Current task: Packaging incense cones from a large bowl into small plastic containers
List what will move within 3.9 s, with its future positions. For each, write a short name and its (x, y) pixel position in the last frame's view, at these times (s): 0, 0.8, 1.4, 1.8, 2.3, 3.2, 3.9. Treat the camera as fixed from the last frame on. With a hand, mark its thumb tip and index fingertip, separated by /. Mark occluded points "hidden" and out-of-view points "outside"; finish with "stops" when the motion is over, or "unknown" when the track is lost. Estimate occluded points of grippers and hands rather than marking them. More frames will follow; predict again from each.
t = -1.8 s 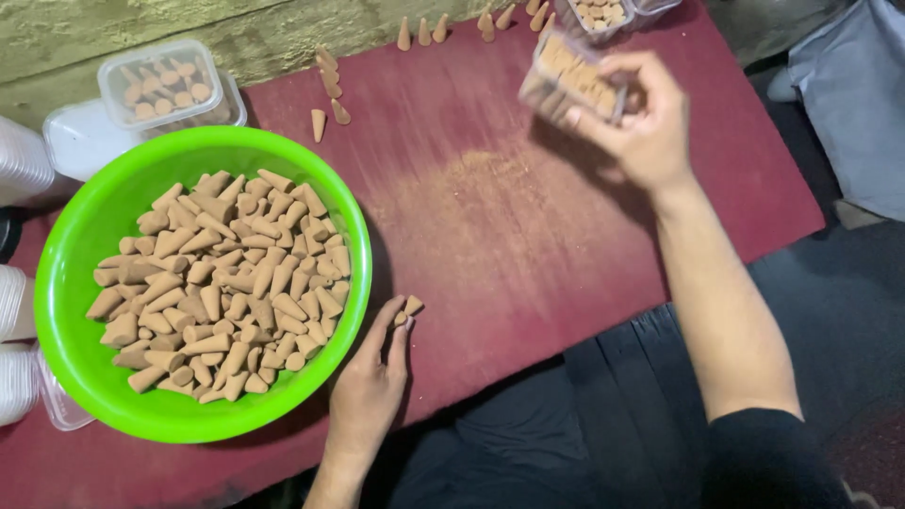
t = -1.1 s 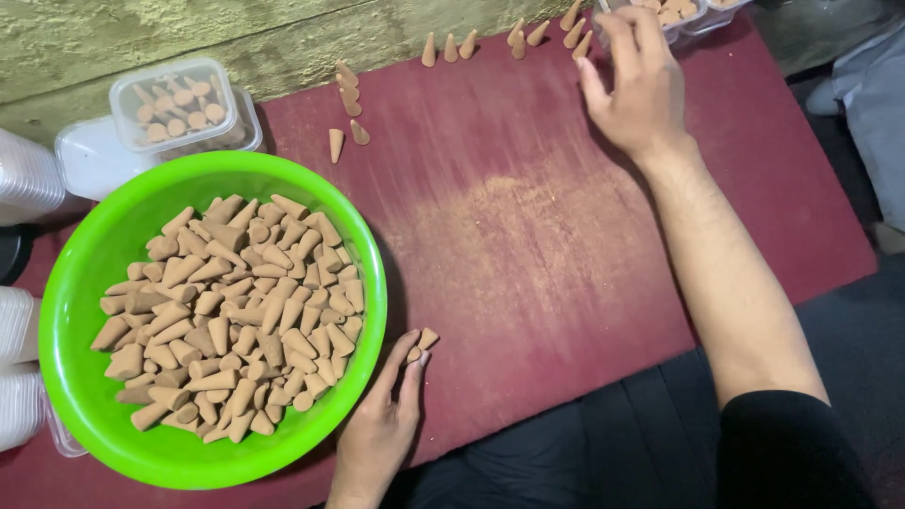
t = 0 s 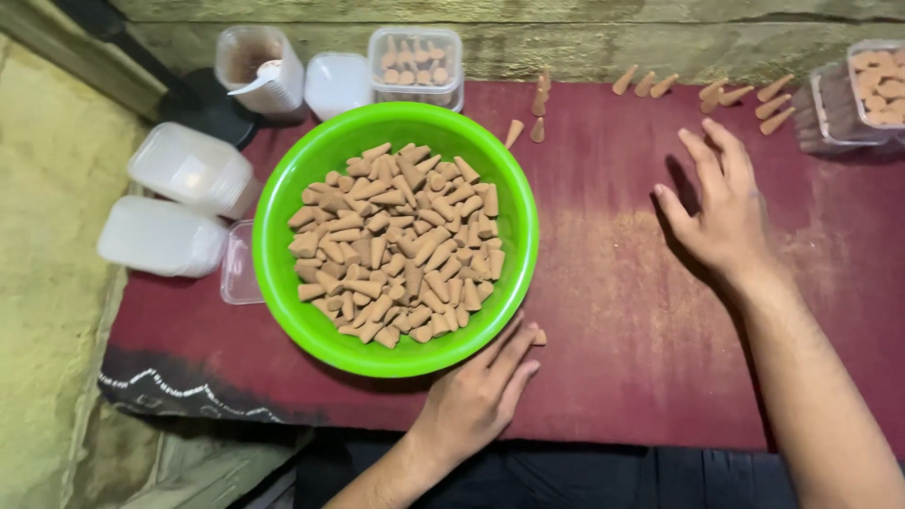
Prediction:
small clear plastic tub: (184, 163) (183, 172) (174, 172) (241, 171) (596, 372) (595, 344) (599, 343)
tan incense cone: hidden hidden hidden hidden (658, 317) (617, 321) (619, 328)
tan incense cone: (539, 336) (516, 355) hidden hidden hidden (659, 313) (659, 313)
left hand: (535, 360)/(536, 325) (219, 192)/(215, 188) (176, 180)/(176, 177) (220, 227)/(210, 200) (561, 411)/(537, 384) (553, 379)/(571, 320) (554, 377)/(576, 303)
right hand: (662, 187)/(684, 135) (532, 382)/(526, 353) (515, 346)/(499, 338) (536, 344)/(511, 328) (650, 325)/(657, 318) (629, 328)/(622, 326) (659, 343)/(646, 317)

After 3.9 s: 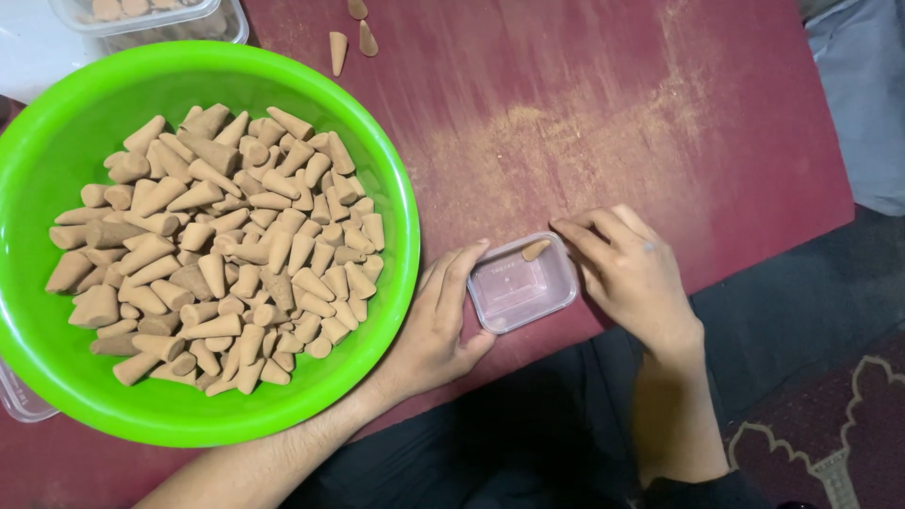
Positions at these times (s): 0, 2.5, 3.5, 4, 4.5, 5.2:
small clear plastic tub: (522, 283) (515, 284) (512, 287) (509, 282) (512, 282) (507, 306)
pair of tan incense cones: outside outside hidden hidden outside (493, 263)
right hand: (575, 250)/(556, 229) outside (535, 231)/(527, 222) unknown

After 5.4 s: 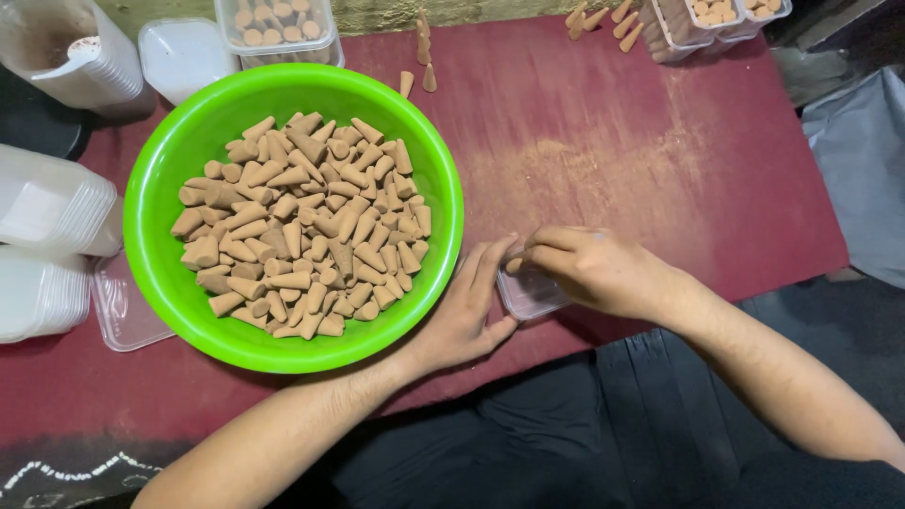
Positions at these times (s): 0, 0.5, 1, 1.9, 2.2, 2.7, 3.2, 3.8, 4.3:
small clear plastic tub: (536, 284) (536, 283) (546, 281) (541, 286) (541, 287) (541, 290) (543, 291) (561, 297) (559, 290)
small bunch of tan incense cones: (426, 54) (426, 54) (426, 54) hidden hidden (439, 25) (483, 128) (542, 210) (567, 232)
left hand: (513, 316)/(519, 235) (516, 316)/(521, 235) (515, 320)/(518, 243) (511, 329)/(509, 267) (512, 330)/(508, 270) (512, 333)/(507, 271) (513, 332)/(510, 272) (543, 349)/(523, 268) (537, 343)/(526, 264)
right hand: (554, 273)/(528, 266) (552, 276)/(524, 264) (516, 215)/(515, 206) (412, 33)/(435, 23) (418, 24)/(439, 12) (428, 32)/(434, 8) (483, 123)/(487, 114) (546, 211)/(542, 205) (578, 241)/(574, 238)

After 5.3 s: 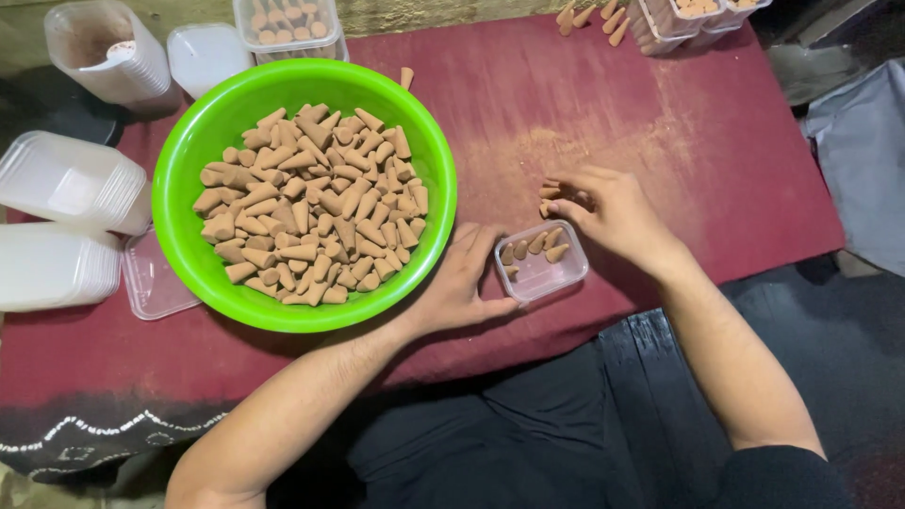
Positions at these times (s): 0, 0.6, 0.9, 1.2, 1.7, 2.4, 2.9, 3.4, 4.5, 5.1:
small bunch of tan incense cones: (549, 199) (566, 200) (526, 268) stops
left hand: (523, 309)/(513, 238) (520, 302)/(510, 235) (521, 300)/(511, 233) (519, 299)/(512, 232) (516, 298)/(511, 231) (518, 300)/(513, 233) (524, 295)/(516, 230) (525, 297)/(515, 231) (542, 293)/(521, 236) (536, 300)/(516, 239)
right hand: (548, 207)/(542, 178) (588, 209)/(585, 191) (564, 266)/(533, 260) (552, 264)/(514, 248) (563, 249)/(540, 229) (571, 197)/(559, 180) (587, 260)/(576, 258) (579, 236)/(568, 225) (573, 7)/outside (523, 32)/(541, 43)

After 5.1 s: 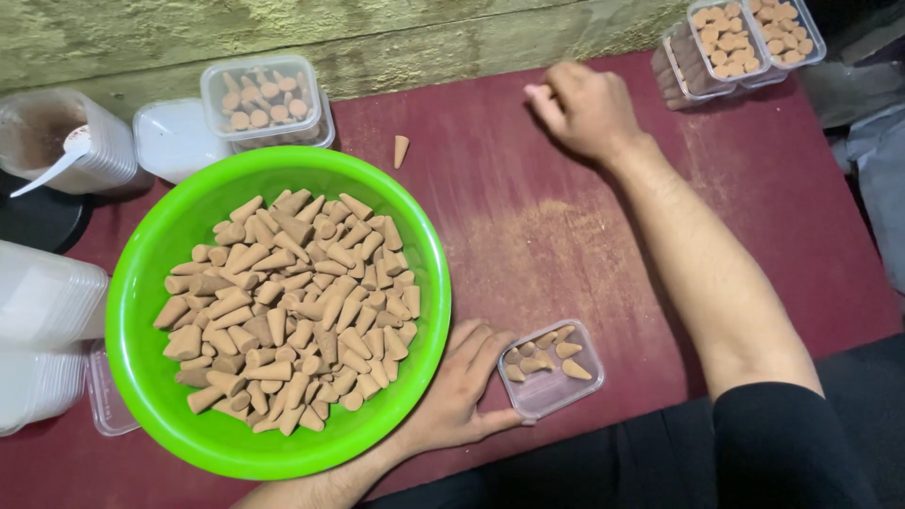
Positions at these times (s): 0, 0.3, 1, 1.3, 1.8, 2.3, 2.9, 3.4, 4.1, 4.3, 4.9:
handful of tan incense cones: hidden hidden hidden hidden hidden hidden (436, 434) (425, 423) (424, 423) (426, 424) (471, 456)
tan incense cone: (400, 150) (400, 150) (499, 235) (535, 470) hidden hidden hidden hidden hidden hidden hidden
left hand: (540, 421)/(518, 342) (534, 427)/(512, 339) (521, 421)/(493, 299) (483, 481)/(515, 379) (401, 434)/(492, 410) (427, 406)/(466, 416) (418, 381)/(432, 433) (409, 378)/(420, 420) (398, 377)/(421, 416) (400, 377)/(423, 415) (444, 405)/(479, 445)
right hand: (531, 89)/(552, 100) (413, 155)/(414, 142) (505, 242)/(494, 218) (540, 465)/(521, 436) outside (422, 506)/(417, 492) (543, 432)/(566, 425) (578, 385)/(580, 383) (564, 373)/(561, 372) (569, 378)/(562, 379) (476, 502)/(474, 477)

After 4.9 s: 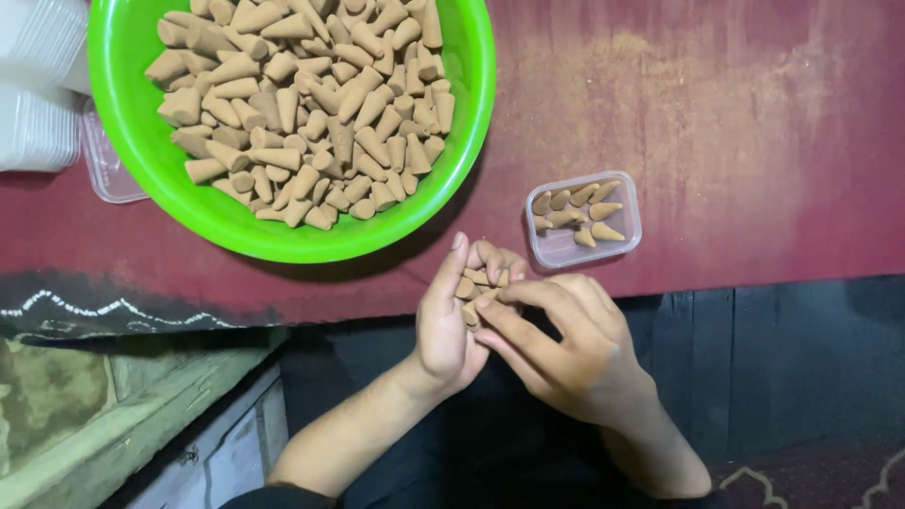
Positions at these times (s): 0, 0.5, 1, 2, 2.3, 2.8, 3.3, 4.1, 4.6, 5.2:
handful of tan incense cones: (481, 293) (478, 306) (462, 289) (482, 295) (490, 290) (461, 286) (454, 280) (486, 295) (503, 302) (480, 300)
left hand: (461, 238)/(491, 284) (456, 248)/(479, 288) (439, 235)/(461, 274) (452, 240)/(486, 276) (453, 239)/(488, 266) (428, 241)/(459, 262) (426, 239)/(450, 265) (452, 253)/(486, 282) (468, 255)/(507, 291) (448, 254)/(485, 290)
right hand: (480, 331)/(483, 306) (561, 311)/(586, 289) (590, 251)/(589, 243) (515, 348)/(517, 315) (516, 322)/(495, 308) (576, 292)/(569, 283) (586, 256)/(549, 236) (513, 345)/(490, 335) (554, 345)/(560, 352) (671, 221)/(679, 216)

